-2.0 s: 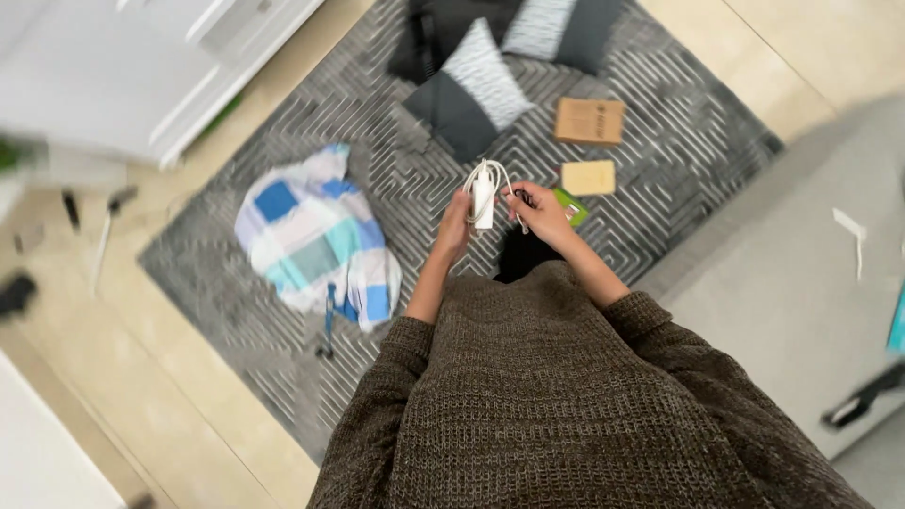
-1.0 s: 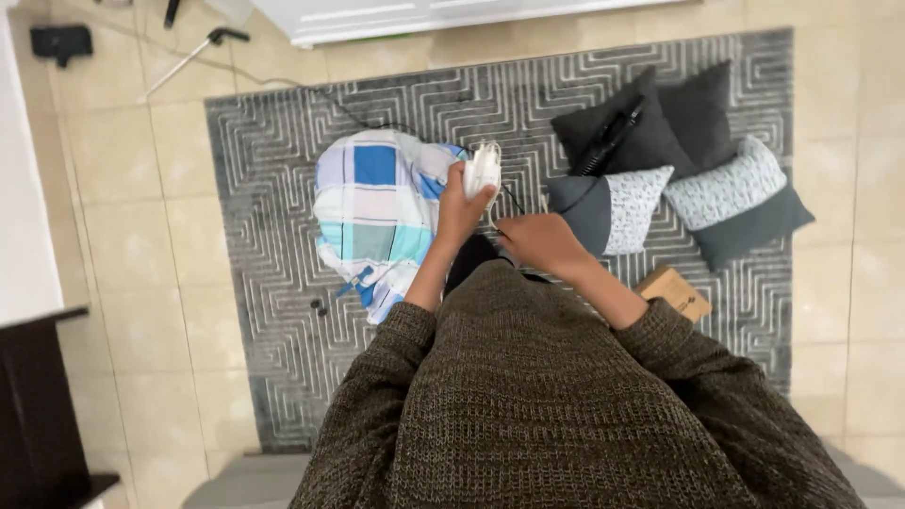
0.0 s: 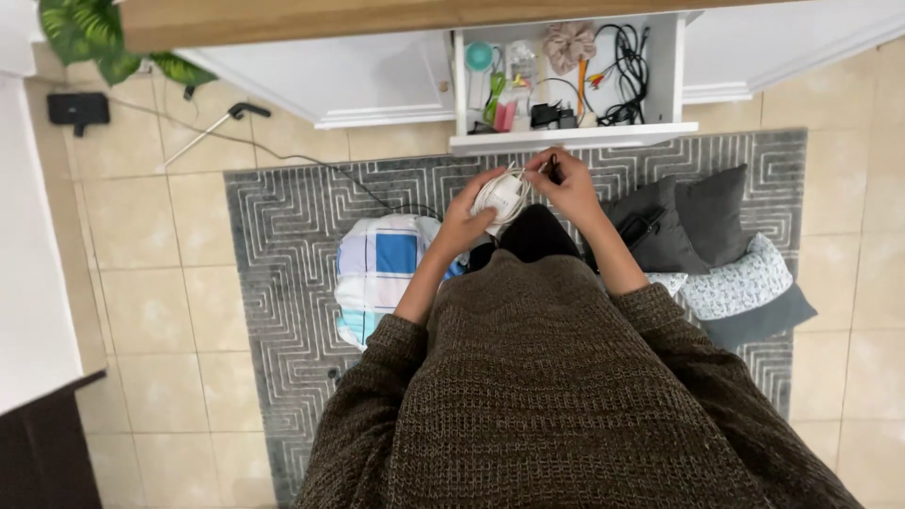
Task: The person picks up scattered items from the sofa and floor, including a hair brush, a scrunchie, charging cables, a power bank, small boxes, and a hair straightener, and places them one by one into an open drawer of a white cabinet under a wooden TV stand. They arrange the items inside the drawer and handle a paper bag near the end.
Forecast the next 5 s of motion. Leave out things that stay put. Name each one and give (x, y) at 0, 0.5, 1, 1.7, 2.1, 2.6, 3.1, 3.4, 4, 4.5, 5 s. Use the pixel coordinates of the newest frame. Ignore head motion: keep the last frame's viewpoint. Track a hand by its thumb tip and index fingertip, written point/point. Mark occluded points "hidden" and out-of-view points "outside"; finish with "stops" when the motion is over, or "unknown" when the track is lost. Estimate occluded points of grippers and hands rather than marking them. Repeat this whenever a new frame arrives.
white charger with coiled cable: (501, 198) (565, 93) (591, 85) hidden hidden hidden hidden hidden hidden hidden hidden
left hand: (493, 212)/(501, 170) (553, 96)/(570, 57) (590, 97)/(575, 67) (526, 108)/(512, 90) (528, 108)/(510, 95) (527, 106)/(508, 91) (520, 99)/(512, 81) (488, 193)/(477, 182) (535, 457)/(529, 457) outside outside
right hand: (528, 175)/(532, 170) (589, 77)/(586, 77) (594, 79)/(594, 86) (609, 1)/(620, 9) (608, 1)/outside (605, 90)/(608, 70) (623, 81)/(616, 62) (551, 88)/(539, 84) (479, 395)/(475, 397) outside outside

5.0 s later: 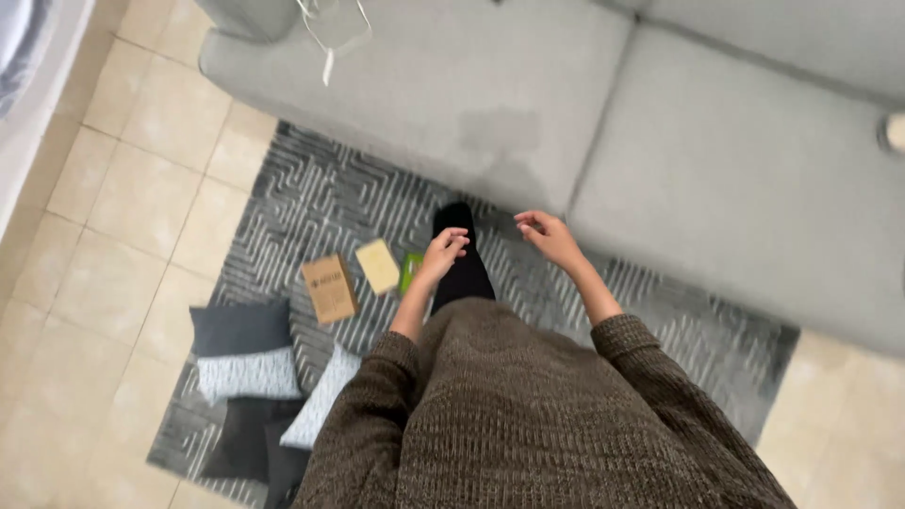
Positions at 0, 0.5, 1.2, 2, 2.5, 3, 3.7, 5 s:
black selfie stick: outside outside outside (537, 28) (629, 246) (523, 494) outside hidden
teal and beige printed packet: outside outside outside (421, 27) (582, 148) (613, 440) outside outside
left hand: (461, 238)/(465, 232) (399, 29)/(397, 26) outside (417, 20)/(408, 19) (578, 139)/(581, 140) (620, 431)/(624, 437) outside outside
right hand: (523, 227)/(519, 220) (480, 9)/outside (457, 2)/outside (531, 40)/(538, 18) (630, 254)/(634, 239) (520, 500)/(524, 485) outside outside

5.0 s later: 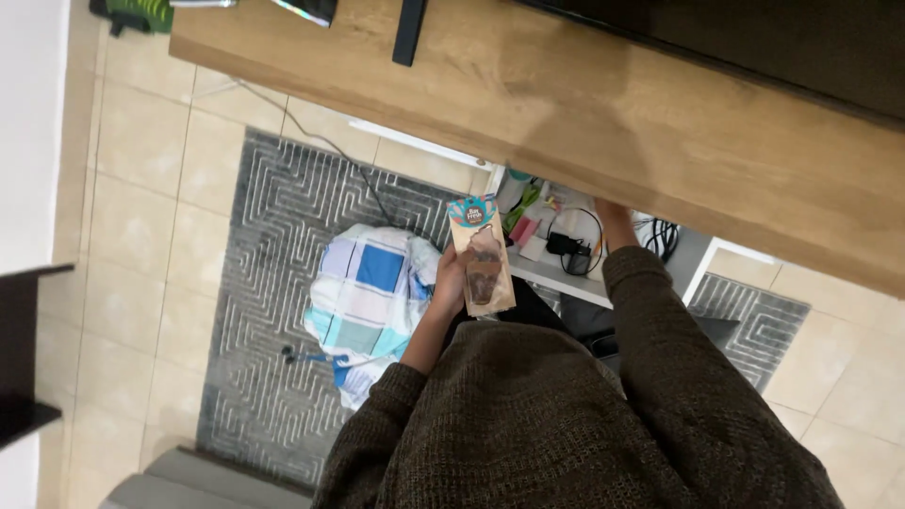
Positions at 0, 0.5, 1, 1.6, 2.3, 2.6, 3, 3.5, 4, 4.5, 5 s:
teal and beige printed packet: (481, 254) (497, 240) (568, 236) (523, 198) (515, 191) (515, 191) hidden hidden hidden hidden hidden
left hand: (471, 250)/(478, 238) (486, 237)/(494, 228) (529, 242)/(526, 222) (516, 251)/(511, 252) (517, 245)/(512, 242) (521, 301)/(534, 286) outside outside outside outside outside
right hand: (596, 173)/(598, 150) (581, 184)/(585, 172) (583, 252)/(586, 234) (531, 211)/(547, 182) (579, 432)/(593, 425) outside outside outside outside outside outside

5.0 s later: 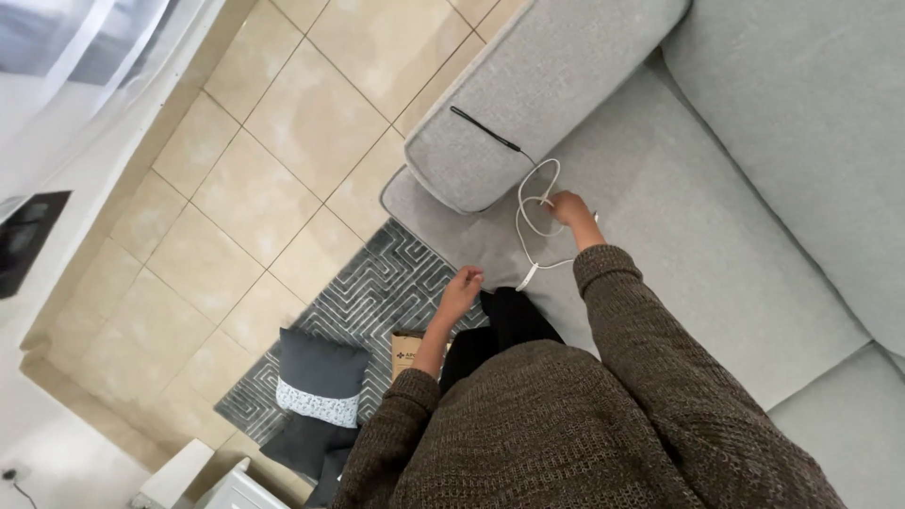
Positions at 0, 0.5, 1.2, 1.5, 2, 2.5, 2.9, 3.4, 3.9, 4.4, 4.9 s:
white USB cable: (539, 212) (530, 249) (572, 305) (575, 288) (521, 282) (469, 305) (445, 231) (448, 152) (399, 139) (459, 174) (572, 409)
thin black wrist strap: (486, 130) (486, 130) (486, 130) (486, 130) (486, 130) (486, 130) (486, 130) (486, 130) (481, 132) (537, 256) outside
left hand: (479, 276)/(479, 270) (515, 294)/(506, 251) (540, 404)/(549, 394) (521, 360)/(508, 355) (465, 368)/(461, 361) (454, 343)/(416, 320) (389, 229)/(386, 221) (446, 169)/(460, 179) (390, 101)/(401, 116) (474, 177)/(483, 191) (590, 491)/(585, 499)
right hand: (539, 202)/(543, 199) (552, 288)/(537, 278) (633, 404)/(629, 390) (681, 435)/(669, 431) (616, 381)/(647, 357) (437, 395)/(457, 351) (443, 331)/(450, 319) (427, 220)/(439, 208) (489, 171)/(498, 144) (537, 277)/(532, 266) outside

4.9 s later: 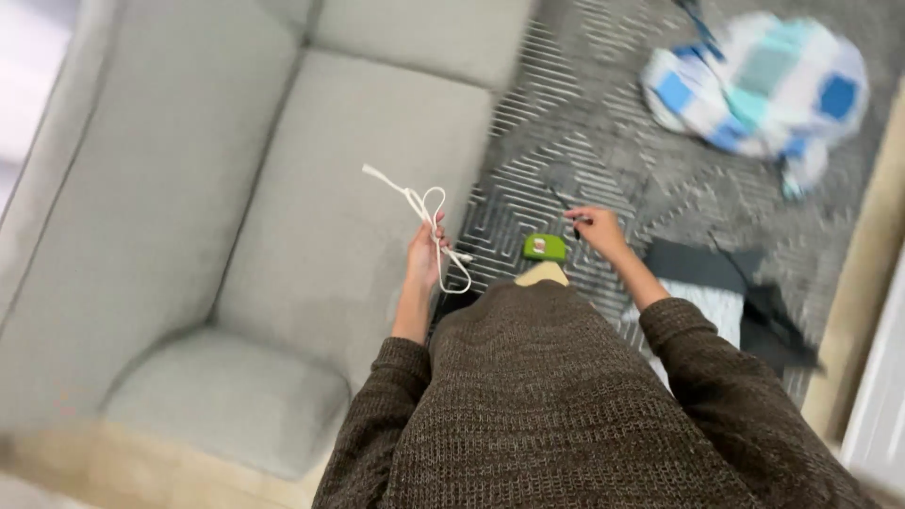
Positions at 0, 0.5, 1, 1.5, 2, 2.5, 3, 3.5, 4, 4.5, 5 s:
white USB cable: (431, 229) (631, 125) (875, 49) outside outside outside outside outside outside hidden hidden
thin black wrist strap: (568, 212) (783, 237) outside outside outside outside hidden hidden hidden hidden hidden
left hand: (426, 221)/(442, 215) (633, 111)/(639, 123) (889, 39)/(885, 57) outside outside outside outside outside outside outside outside
right hand: (573, 221)/(565, 210) (778, 246)/(787, 234) outside outside outside outside outside outside outside outside (846, 159)/(825, 175)

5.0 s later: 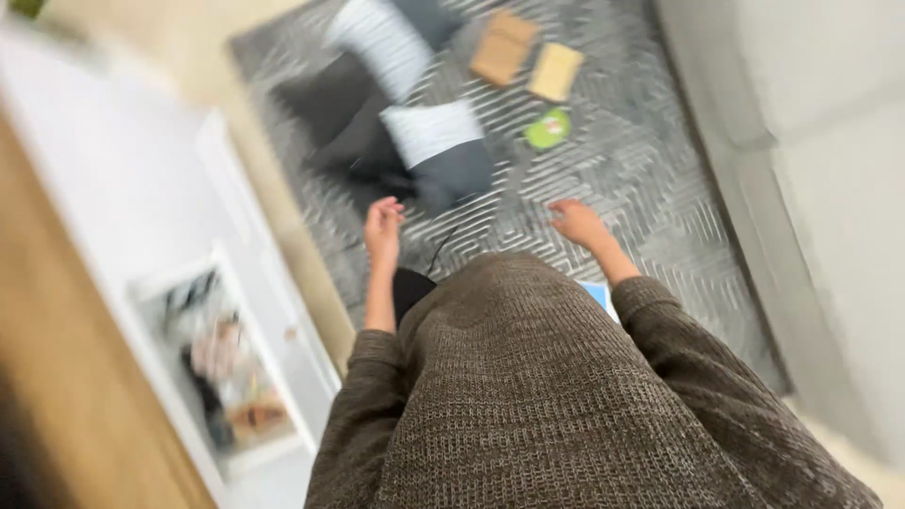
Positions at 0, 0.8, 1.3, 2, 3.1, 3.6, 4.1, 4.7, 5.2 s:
round container with cream lid: outside outside outside outside outside (876, 254) (715, 248) (496, 255) (357, 306)
left hand: (390, 206)/(393, 199) (741, 144)/(732, 148) outside/(902, 257) outside outside (887, 260)/(849, 251) (717, 259)/(685, 251) (500, 269)/(497, 263) (370, 338)/(368, 330)
right hand: (551, 222)/(548, 205) (800, 312)/(797, 306) outside outside outside outside/(880, 243) (744, 235)/(718, 234) (498, 237)/(486, 239) (355, 285)/(339, 281)

